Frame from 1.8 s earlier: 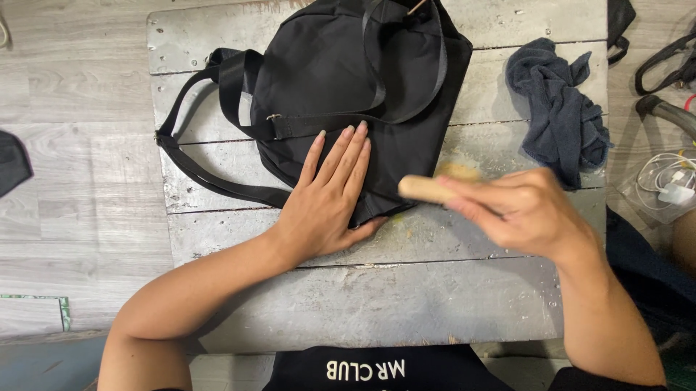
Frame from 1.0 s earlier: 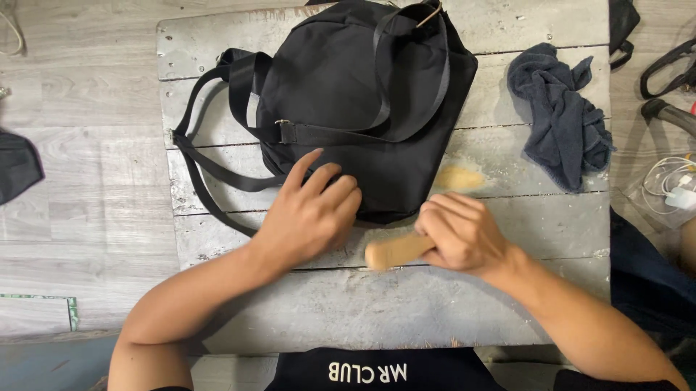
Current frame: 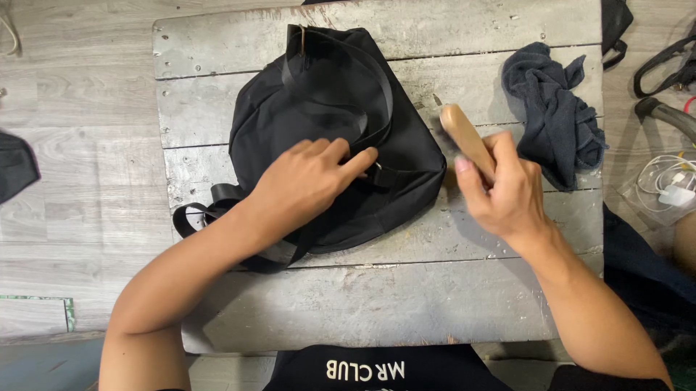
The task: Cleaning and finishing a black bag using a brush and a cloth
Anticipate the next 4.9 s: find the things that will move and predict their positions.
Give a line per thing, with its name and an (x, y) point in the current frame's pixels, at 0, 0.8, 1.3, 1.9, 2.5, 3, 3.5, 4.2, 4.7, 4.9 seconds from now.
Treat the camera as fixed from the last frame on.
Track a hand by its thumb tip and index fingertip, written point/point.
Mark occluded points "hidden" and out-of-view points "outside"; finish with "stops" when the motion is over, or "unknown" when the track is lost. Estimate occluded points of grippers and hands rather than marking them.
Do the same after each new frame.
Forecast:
black backpack: (332, 147) (325, 135) (345, 120) (348, 123) (337, 112) (331, 106) (336, 108) (330, 108) stops
wooden-handled brush: (473, 147) (410, 205) (447, 160) (468, 133) (447, 142) (369, 214) (408, 165) (358, 220) (382, 196) (411, 159)
left hand: (361, 172)/(369, 153) (224, 118)/(257, 99) (340, 191)/(352, 162) (395, 145)/(389, 123) (401, 111)/(376, 108) (403, 97)/(371, 102) (411, 104)/(374, 93) (371, 111)/(378, 86) stops
right hand: (463, 159)/(480, 157) (407, 216)/(401, 184) (451, 164)/(450, 136) (474, 145)/(473, 113) (446, 153)/(453, 124) (381, 216)/(361, 201) (419, 164)/(402, 150) (378, 207)/(345, 212) (386, 200)/(377, 180) (415, 164)/(416, 137)

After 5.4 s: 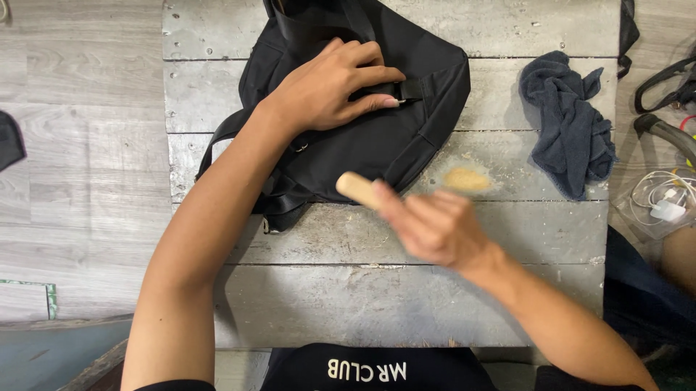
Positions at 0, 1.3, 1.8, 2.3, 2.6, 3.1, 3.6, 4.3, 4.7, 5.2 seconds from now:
wooden-handled brush: (378, 199) (456, 127) (443, 143) (469, 109) (461, 113) (443, 113) (476, 88) (420, 150) (366, 198) (374, 167)
left hand: (394, 104)/(402, 79) (391, 95)/(403, 82) (391, 99)/(412, 80) (392, 100)/(411, 84) (392, 100)/(411, 81) (386, 114)/(405, 103) (389, 111)/(400, 100) stops
right hand: (385, 209)/(379, 189) (457, 138)/(454, 120) (450, 150)/(447, 130) (475, 123)/(475, 95) (467, 121)/(464, 96) (453, 128)/(444, 103) (471, 103)/(483, 75) (427, 164)/(416, 149) (371, 205)/(357, 187) (379, 177)/(371, 154)

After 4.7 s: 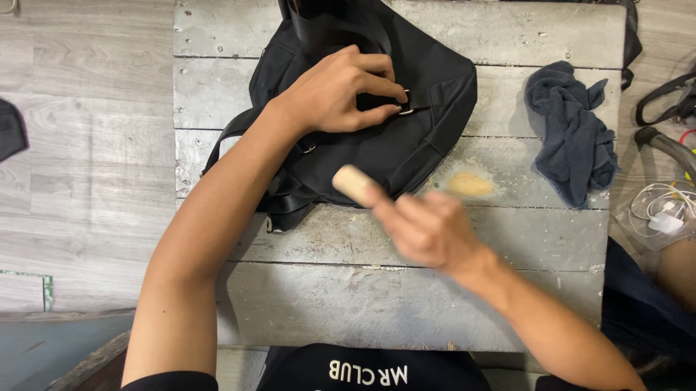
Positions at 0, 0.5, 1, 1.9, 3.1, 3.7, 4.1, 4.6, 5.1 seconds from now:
black backpack: (359, 103) (359, 106) (391, 100) (366, 98) (360, 100) stops
wooden-handled brush: (373, 199) (382, 168) (375, 203) (437, 187) (480, 126) (480, 126) (480, 126) (495, 105) (509, 97)
dark blue-grey cloth: (571, 130) (571, 130) (571, 130) (571, 130) (511, 85) (406, 140) (378, 177) (424, 142) (427, 124)
left hand: (397, 109)/(408, 101) (396, 110)/(406, 101) (441, 97)/(444, 91) (410, 100)/(415, 92) (408, 103)/(404, 95) (405, 103)/(401, 95) (404, 104)/(402, 95) (407, 105)/(402, 97) (403, 104)/(408, 96)
right hand: (377, 206)/(365, 188) (386, 179)/(380, 156) (400, 211)/(370, 196) (446, 195)/(446, 175) (507, 78)/(515, 53) (424, 157)/(392, 147) (399, 183)/(356, 180) (432, 135)/(428, 128) (434, 140)/(427, 125)

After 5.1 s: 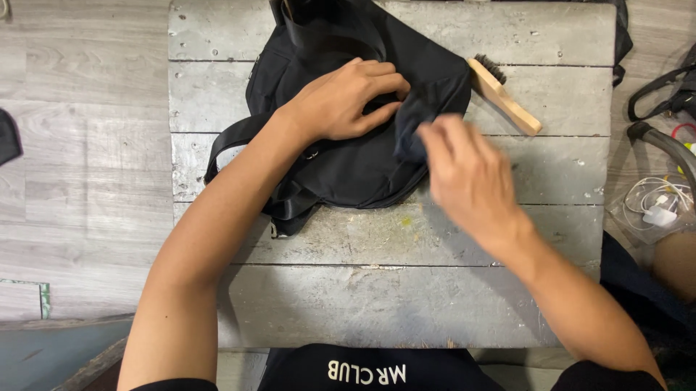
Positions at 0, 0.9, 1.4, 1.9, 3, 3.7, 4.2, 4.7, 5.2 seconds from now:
black backpack: (355, 103) (365, 102) (364, 83) (393, 139) (390, 136) (402, 147) (416, 165) stops
wooden-handled brush: (503, 96) (503, 96) (543, 79) (464, 158) (428, 182) (412, 191) (473, 115) (408, 147) (443, 115)
dark blue-grey cloth: (424, 125) (584, 98) stops
left hand: (400, 106)/(405, 98) (385, 175)/(394, 164) (207, 52)/(236, 74) (296, 110)/(291, 90) (406, 201)/(382, 93) (412, 205)/(371, 85) (399, 205)/(366, 94) (398, 203)/(360, 88) (400, 202)/(366, 95)
right hand: (431, 141)/(424, 126) (481, 111)/(525, 96) (549, 92)/(560, 84) (472, 165)/(483, 139) (430, 188)/(418, 164) (413, 191)/(399, 175) (481, 120)/(472, 91) (419, 158)/(400, 133) (447, 122)/(439, 88)

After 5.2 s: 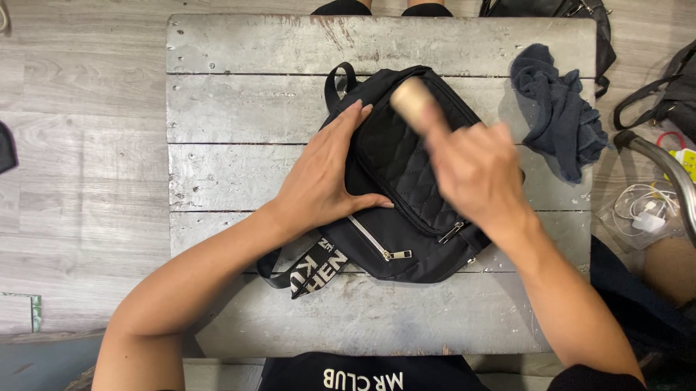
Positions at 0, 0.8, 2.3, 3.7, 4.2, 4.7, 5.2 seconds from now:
black backpack: (412, 175) (418, 172) (419, 173) (421, 170) (414, 168) (403, 156) (393, 152)
wooden-handled brush: (432, 125) (423, 156) (403, 172) (427, 195) (483, 142) (414, 209) (483, 145)
left hand: (392, 209)/(358, 107) (394, 208)/(368, 110) (394, 207)/(367, 108) (396, 195)/(375, 163) (395, 182)/(365, 154) (384, 170)/(346, 146) (391, 184)/(368, 161)
right hand: (436, 131)/(427, 100) (435, 157)/(418, 134) (416, 178)/(395, 158) (437, 206)/(414, 186) (484, 154)/(479, 126) (428, 215)/(405, 198) (491, 158)/(477, 141)

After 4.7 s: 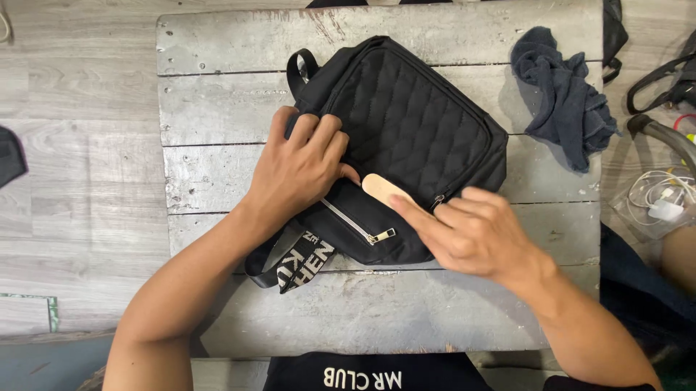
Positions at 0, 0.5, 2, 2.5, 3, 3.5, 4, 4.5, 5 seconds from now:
black backpack: (391, 152) (381, 148) (382, 145) (379, 146) stops
wooden-handled brush: (405, 206) (475, 137) (423, 199) (488, 129) (413, 194) (444, 149) (432, 158) (413, 195) (494, 118)
left hand: (372, 168)/(332, 145) (381, 182)/(356, 159) (386, 178)/(370, 171) (391, 192)/(351, 166) (390, 204)/(350, 96) (388, 202)/(347, 97) (387, 202)/(348, 96) (386, 198)/(348, 97) (374, 177)/(343, 155)
right hand: (420, 212)/(394, 196) (485, 151)/(469, 134) (431, 210)/(408, 200) (502, 155)/(464, 135) (412, 200)/(395, 170) (439, 160)/(443, 120) (425, 170)/(426, 131) (422, 200)/(401, 182) (501, 132)/(494, 107)

